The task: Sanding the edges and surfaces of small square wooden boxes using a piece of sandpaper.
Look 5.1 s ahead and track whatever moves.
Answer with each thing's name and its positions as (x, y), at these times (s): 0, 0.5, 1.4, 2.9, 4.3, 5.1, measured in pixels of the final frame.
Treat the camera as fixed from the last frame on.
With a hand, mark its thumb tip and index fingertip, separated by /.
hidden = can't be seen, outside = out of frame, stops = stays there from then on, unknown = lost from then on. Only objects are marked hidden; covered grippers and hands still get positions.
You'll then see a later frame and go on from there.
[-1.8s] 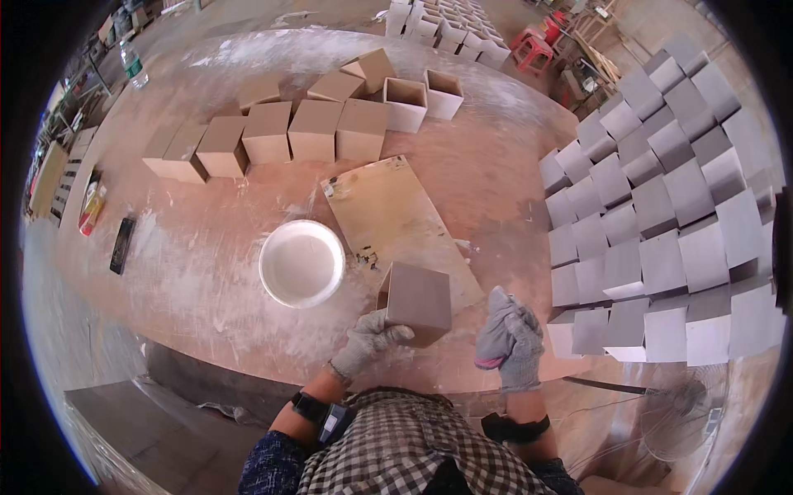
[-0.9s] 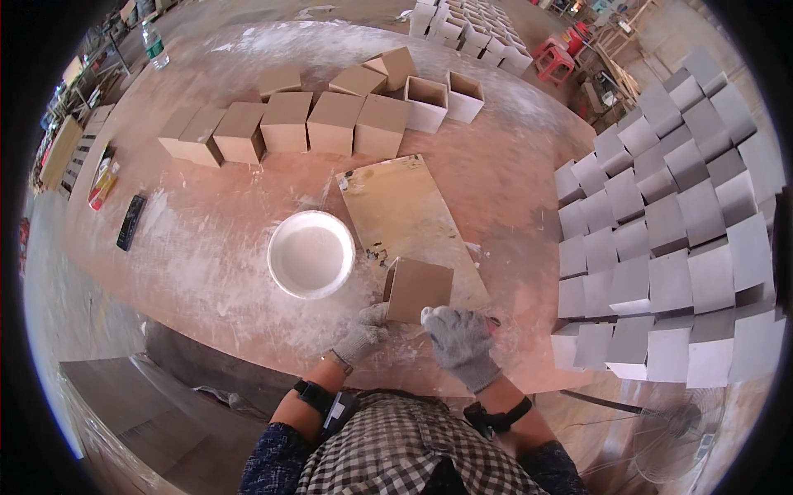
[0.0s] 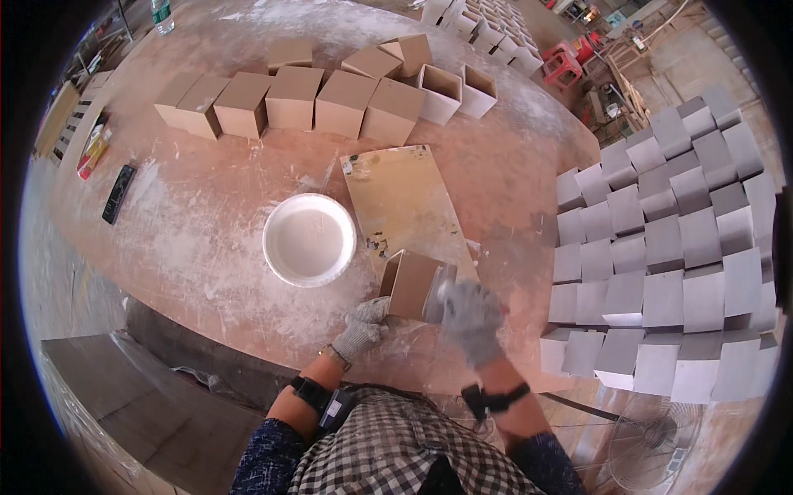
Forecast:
grey rag with pink trim: (449, 293) (440, 257) (403, 297) (418, 272) (442, 316) (428, 307)
left hand: (386, 330)/(405, 307) (396, 327)/(406, 308) (403, 325)/(410, 309) (404, 328)/(411, 307) stops
right hand: (447, 305)/(450, 293) (433, 278)/(436, 264) (406, 298)/(402, 284) (413, 279)/(418, 278) (439, 311)/(438, 299) (428, 303)/(427, 289)

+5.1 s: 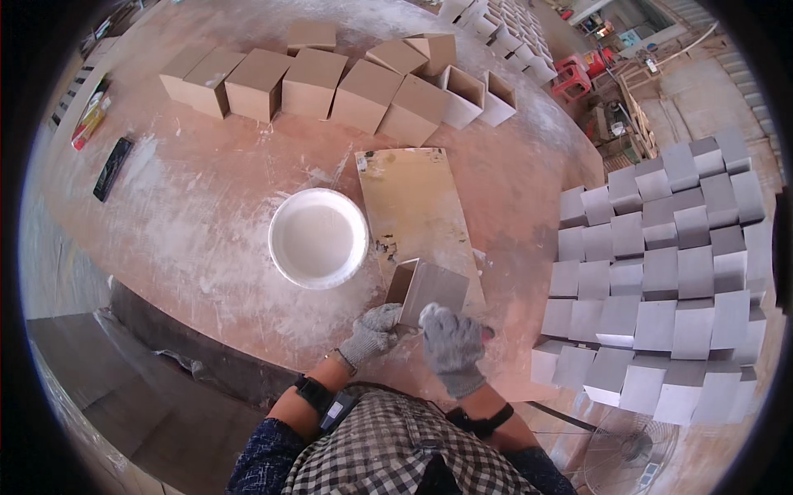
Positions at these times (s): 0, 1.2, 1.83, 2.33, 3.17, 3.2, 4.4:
grey rag with pink trim: (434, 316) (457, 321) (421, 347) (438, 277) (390, 321) (390, 317) (484, 375)
left hand: (399, 335)/(413, 318) (405, 332)/(412, 322) (407, 331)/(410, 319) (399, 333)/(409, 319) (394, 331)/(398, 314) (393, 329)/(397, 313) (396, 323)/(418, 315)
right hand: (434, 311)/(434, 297) (409, 313)/(407, 298) (420, 360)/(421, 348) (438, 284)/(438, 274) (391, 320)/(386, 308) (391, 323)/(386, 310) (501, 366)/(502, 359)

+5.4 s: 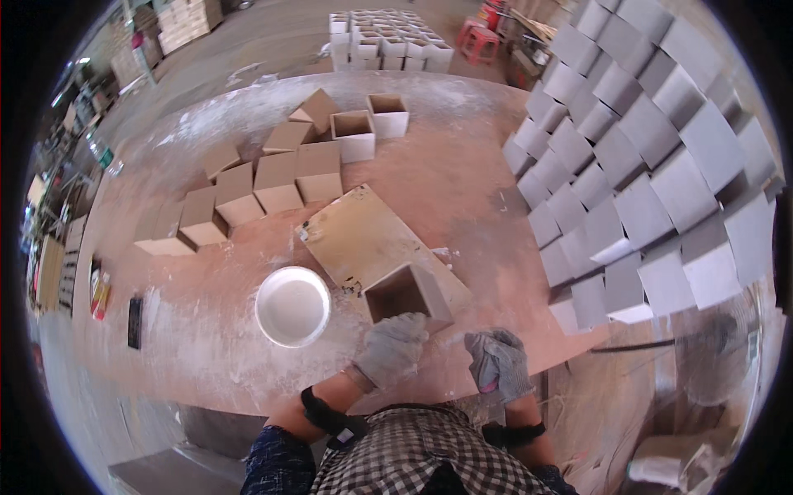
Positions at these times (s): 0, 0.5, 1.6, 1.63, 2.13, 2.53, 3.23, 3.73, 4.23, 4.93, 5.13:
small square wooden box: (408, 297) (417, 322) (395, 320) (394, 321) (391, 326) (393, 329) (386, 340) (386, 345) (387, 344) (377, 338) (384, 342)
grey rag with pink trim: (484, 360) (485, 348) (428, 316) (427, 320) (419, 339) (431, 340) (427, 336) (423, 335) (430, 357) (408, 360) (405, 299)
left hand: (426, 337)/(422, 322) (411, 309)/(414, 305) (405, 353)/(405, 338) (403, 356)/(403, 341) (403, 362)/(399, 347) (406, 363)/(401, 349) (405, 372)/(403, 359) (407, 378)/(404, 362) (408, 378)/(405, 362) (401, 373)/(392, 364) (404, 376)/(396, 362)
right hand: (491, 343)/(487, 340) (486, 335)/(484, 333) (428, 322)/(431, 320) (425, 324)/(427, 322) (416, 332)/(418, 331) (427, 331)/(425, 326) (427, 338)/(422, 328) (421, 331)/(418, 321) (419, 342)/(416, 338) (398, 342)/(396, 337) (403, 311)/(404, 306)

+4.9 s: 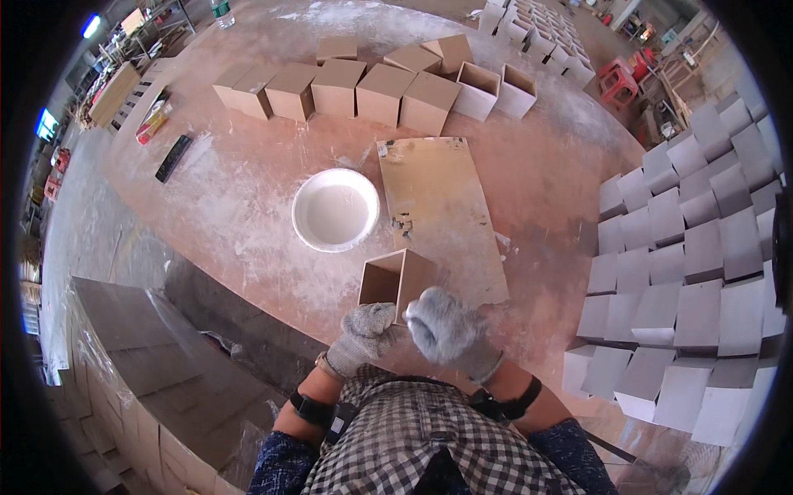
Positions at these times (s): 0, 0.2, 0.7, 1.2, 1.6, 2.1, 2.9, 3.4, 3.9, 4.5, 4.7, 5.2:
small square wooden box: (399, 285) (404, 292) (397, 284) (398, 280) (400, 278) (401, 284) (356, 305) (362, 309) (348, 304) (349, 313) (362, 315) (360, 296)
grey rag with pink trim: (419, 322) (450, 262) (423, 282) (403, 309) (399, 318) (422, 330) (389, 305) (380, 259) (361, 298) (341, 297) (342, 264) (469, 296)
left hand: (401, 331)/(398, 317) (402, 336)/(404, 317) (406, 331)/(401, 315) (405, 335)/(400, 317) (403, 333)/(402, 315) (399, 329)/(397, 312) (363, 348)/(357, 331) (365, 349)/(364, 333) (364, 346)/(363, 329) (369, 347)/(366, 329) (377, 354)/(370, 338) (347, 344)/(344, 336)
right hand: (420, 298)/(421, 292) (442, 271)/(445, 267) (416, 278)/(418, 273) (402, 284)/(406, 279) (397, 289)/(401, 284) (423, 322)/(428, 317) (385, 313)/(387, 309) (372, 282)/(373, 277) (356, 292)/(357, 283) (340, 293)/(343, 287) (340, 271)/(342, 266) (491, 263)/(475, 256)

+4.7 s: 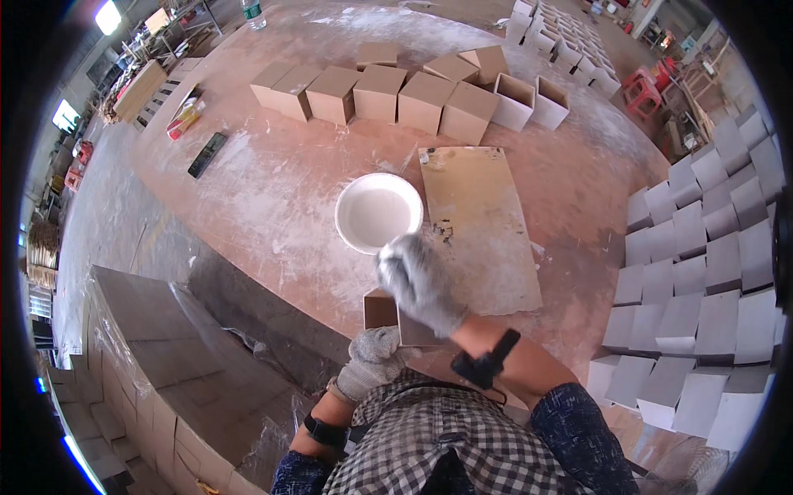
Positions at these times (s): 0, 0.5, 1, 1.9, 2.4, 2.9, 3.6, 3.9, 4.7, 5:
small square wooden box: (403, 318) (404, 299) (421, 315) (411, 292) (445, 268) (424, 274) (432, 275) (433, 244) (447, 307) (452, 302)
grey rag with pink trim: (390, 266) (514, 300) (461, 277) (539, 314) (437, 334) (452, 260) (477, 279) (484, 377) (542, 330) (549, 320)
left hand: (416, 356)/(410, 340) (388, 345)/(386, 338) (406, 363)/(409, 354) (397, 344)/(396, 336) (434, 341)/(441, 323) (443, 333)/(448, 309) (433, 329)/(439, 306) (423, 305)/(417, 279) (424, 362)/(439, 349) (427, 362)/(446, 340)
right hand: (388, 273)/(390, 268) (536, 270)/(521, 263) (465, 269)/(466, 260) (574, 292)/(568, 264) (440, 310)/(443, 298) (459, 261)/(465, 252) (489, 274)/(484, 256) (526, 364)/(520, 345) (565, 316)/(557, 301) (568, 312)/(573, 288)

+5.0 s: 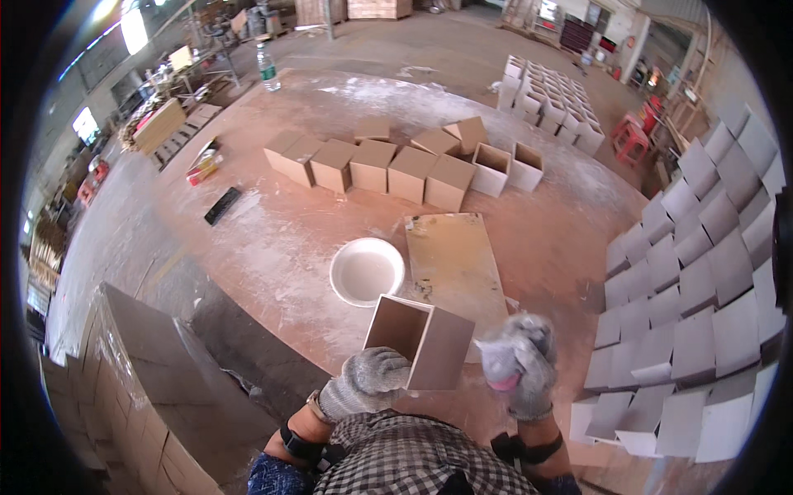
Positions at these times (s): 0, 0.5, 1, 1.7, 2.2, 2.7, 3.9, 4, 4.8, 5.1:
small square wooden box: (420, 343) (416, 300) (439, 317) (436, 335) (443, 354) (445, 357) (436, 339) (437, 339) (445, 345) (444, 342)
grey rag with pink trim: (502, 354) (463, 372) (520, 416) (468, 339) (565, 322) (505, 325) (537, 337) (538, 335) (569, 325) (538, 332)
left hand: (398, 393)/(414, 373) (397, 351)/(411, 331) (397, 356)/(409, 332) (404, 389)/(420, 373) (395, 380)/(417, 366) (403, 383)/(423, 370) (401, 382)/(420, 357) (401, 382)/(419, 356) (401, 384)/(419, 365) (402, 377)/(419, 357)
right hand: (519, 347)/(523, 325) (503, 368)/(495, 339) (549, 419)/(538, 401) (488, 338)/(497, 324) (576, 311)/(584, 300) (515, 328)/(526, 314) (477, 343)/(476, 309) (479, 341)/(478, 307) (508, 332)/(511, 300) (550, 341)/(553, 308)

